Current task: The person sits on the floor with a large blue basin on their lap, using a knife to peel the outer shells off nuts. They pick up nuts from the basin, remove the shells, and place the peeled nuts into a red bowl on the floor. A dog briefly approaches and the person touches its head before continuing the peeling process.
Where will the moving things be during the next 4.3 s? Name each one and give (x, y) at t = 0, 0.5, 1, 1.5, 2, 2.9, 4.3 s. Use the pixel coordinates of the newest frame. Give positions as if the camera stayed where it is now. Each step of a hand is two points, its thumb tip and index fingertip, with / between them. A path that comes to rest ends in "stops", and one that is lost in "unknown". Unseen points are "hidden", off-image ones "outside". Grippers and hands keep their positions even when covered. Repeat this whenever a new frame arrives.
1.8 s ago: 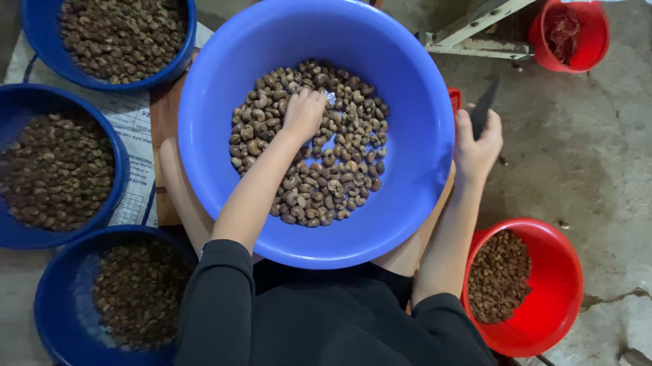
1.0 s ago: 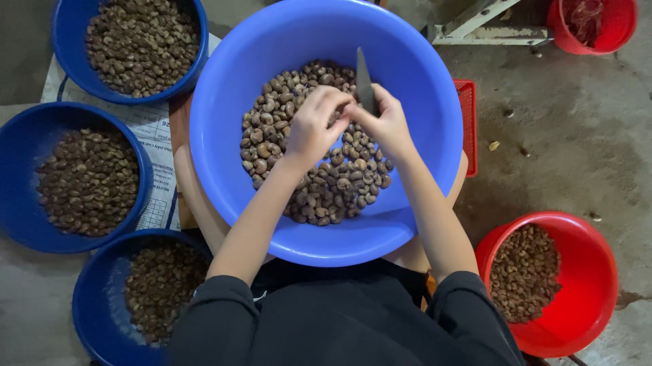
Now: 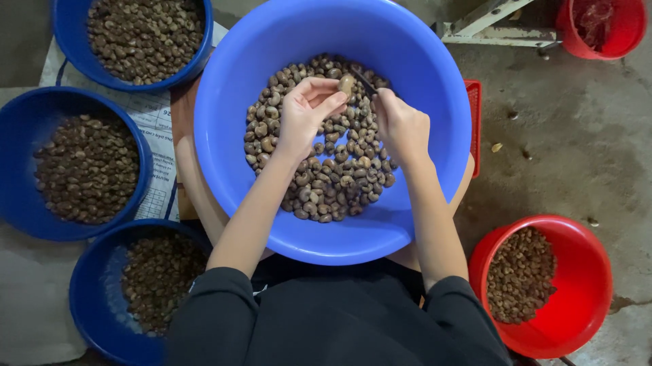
dark-bladed knife: (368, 86) (369, 90) (370, 89) (391, 86) (363, 101) (386, 90) (448, 104)
brown cashew nut: (346, 84) (343, 80) (343, 82) (365, 102) (339, 91) (366, 109) hidden
left hand: (347, 95)/(340, 83) (343, 91)/(336, 78) (342, 93)/(336, 79) (361, 112)/(366, 95) (341, 100)/(337, 85) (364, 119)/(365, 100) (361, 131)/(355, 111)
right hand: (376, 99)/(376, 95) (376, 103)/(376, 100) (377, 103)/(373, 102) (371, 107)/(375, 103) (370, 115)/(370, 115) (374, 112)/(375, 105) (422, 105)/(426, 107)

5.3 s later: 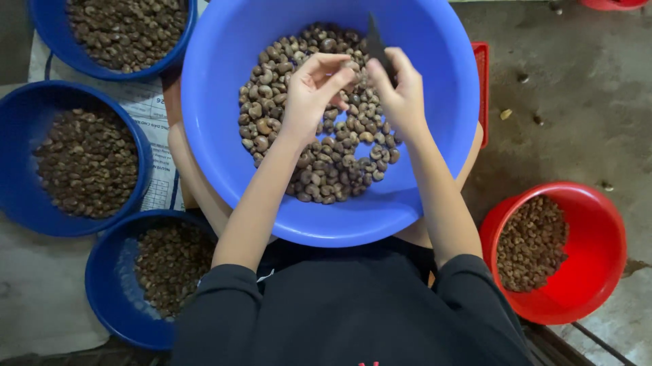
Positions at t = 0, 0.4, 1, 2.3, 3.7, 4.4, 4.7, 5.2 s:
dark-bladed knife: (377, 51) (377, 53) hidden (385, 67) (359, 72) (406, 54) (517, 77) (536, 78)
brown cashew nut: (349, 67) (353, 73) (324, 61) (363, 83) (337, 63) (376, 88) (470, 88) hidden
left hand: (350, 72)/(351, 60) (353, 83)/(352, 57) (330, 68)/(326, 55) (357, 90)/(362, 77) (337, 75)/(341, 64) (368, 101)/(365, 85) (350, 107)/(347, 97) (361, 142)/(371, 145)
right hand: (371, 63)/(371, 64) (363, 70)/(367, 72) (366, 78)/(364, 67) (368, 82)/(366, 68) (370, 84)/(371, 79) (380, 77)/(391, 80) (480, 71)/(487, 78) (512, 81)/(515, 91)

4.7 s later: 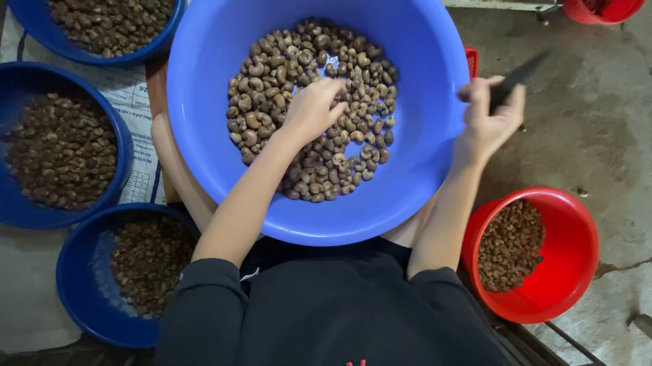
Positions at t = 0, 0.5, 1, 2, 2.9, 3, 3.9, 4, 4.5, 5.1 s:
dark-bladed knife: (511, 83) (529, 86) (365, 40) (344, 61) (370, 47) (383, 39) (358, 58) (352, 68) (374, 56) (360, 60)
brown cashew nut: hidden hidden (331, 66) (317, 51) (335, 61) (352, 69) (330, 49) (333, 53) (353, 72) (340, 62)
left hand: (345, 105)/(343, 95) (354, 141)/(364, 144) (340, 75)/(328, 65) (320, 61)/(316, 44) (335, 72)/(334, 60) (347, 83)/(351, 71) (331, 62)/(330, 54) (333, 66)/(332, 60) (350, 82)/(352, 62) (337, 72)/(330, 92)
right hand: (476, 75)/(483, 83) (506, 88)/(509, 97) (352, 59)/(361, 56) (359, 75)/(356, 64) (374, 60)/(369, 64) (372, 60)/(366, 60) (369, 75)/(370, 71) (362, 82)/(363, 72) (357, 81)/(367, 76) (372, 74)/(372, 74)

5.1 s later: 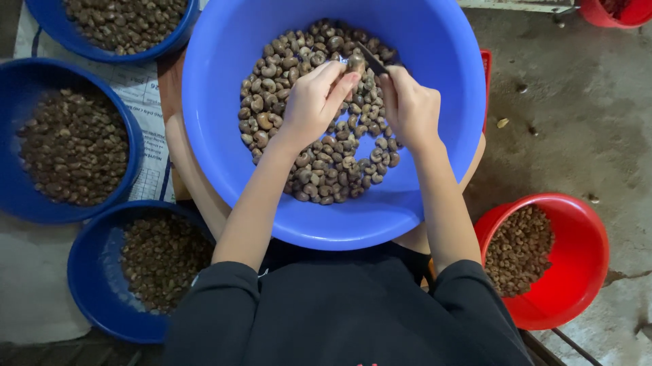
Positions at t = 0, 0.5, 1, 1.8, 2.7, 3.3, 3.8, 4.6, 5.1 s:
dark-bladed knife: (375, 63) (390, 58) (548, 83) (540, 60) (393, 49) (373, 60) (374, 56) (371, 59) (368, 60)
brown cashew nut: (356, 65) (370, 78) (509, 92) hidden hidden hidden hidden hidden hidden
left hand: (352, 76)/(344, 95) (369, 92)/(359, 99) (294, 86)/(279, 61) (362, 85)/(359, 99) (363, 178)/(351, 180) (337, 69)/(347, 57) (352, 78)/(355, 83) (344, 64)/(342, 66) (350, 73)/(353, 75)
right hand: (386, 77)/(386, 77) (393, 71)/(389, 73) (528, 76)/(528, 81) (518, 61)/(520, 59) (374, 61)/(386, 64) (367, 72)/(371, 64) (362, 72)/(369, 57) (376, 75)/(377, 59) (374, 72)/(374, 66)

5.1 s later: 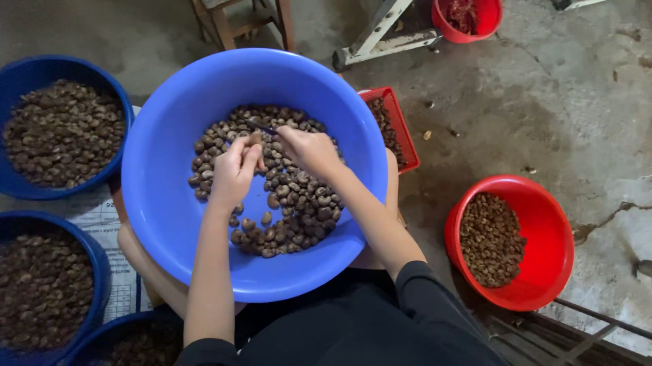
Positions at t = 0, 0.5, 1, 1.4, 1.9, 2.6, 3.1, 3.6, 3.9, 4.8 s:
dark-bladed knife: (273, 131) (279, 120) (281, 120) (271, 136) (269, 125) (264, 130) (297, 131) (438, 135) (376, 130) (288, 153)
brown cashew nut: (254, 139) (267, 141) (247, 135) (244, 142) (260, 146) (250, 136) (286, 150) (408, 142) hidden hidden
left hand: (257, 146)/(262, 146) (274, 151)/(274, 150) (247, 140)/(254, 145) (249, 145)/(249, 150) (267, 150)/(263, 151) (251, 141)/(253, 137) (287, 156)/(287, 157) (289, 162)/(302, 161) (285, 157)/(296, 148) (287, 150)/(297, 157)
right hand: (281, 138)/(279, 134) (273, 142)/(274, 136) (290, 132)/(288, 127) (282, 145)/(279, 140) (267, 142)/(266, 129) (277, 141)/(272, 133) (280, 154)/(281, 138) (419, 139)/(434, 137) (369, 139)/(368, 146) (303, 164)/(304, 144)

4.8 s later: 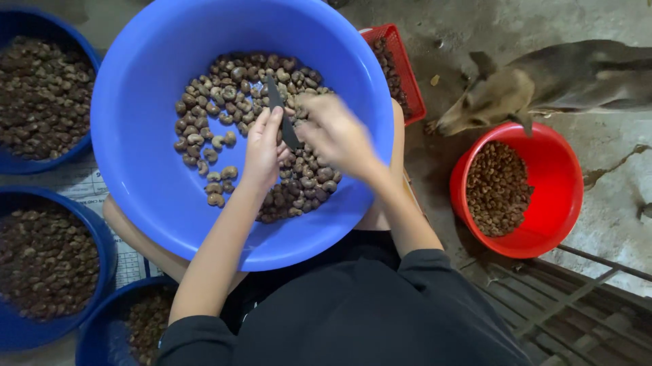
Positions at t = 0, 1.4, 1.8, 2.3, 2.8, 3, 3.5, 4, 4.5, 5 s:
dark-bladed knife: (280, 112) (277, 114) (279, 114) (278, 114) (280, 113) (283, 115) (284, 106) (268, 76) (264, 91) (279, 71)
brown cashew nut: hidden (272, 136) (273, 136) (273, 137) (273, 135) (275, 134) (279, 132) (252, 120) (254, 123) (270, 105)
left hand: (279, 109)/(291, 117) (275, 108)/(289, 114) (276, 108)/(290, 113) (277, 110)/(290, 115) (277, 109)/(292, 111) (279, 113)/(294, 113) (279, 108)/(289, 99) (247, 111)/(251, 95) (249, 103)/(259, 101) (272, 111)/(275, 105)
right hand: (298, 125)/(297, 101) (446, 146)/(458, 126) (452, 159)/(432, 147) (457, 144)/(442, 138) (460, 175)/(482, 150) (405, 167)/(409, 156) (319, 125)/(315, 104) (273, 88)/(265, 70) (255, 117)/(258, 103) (270, 93)/(279, 91)

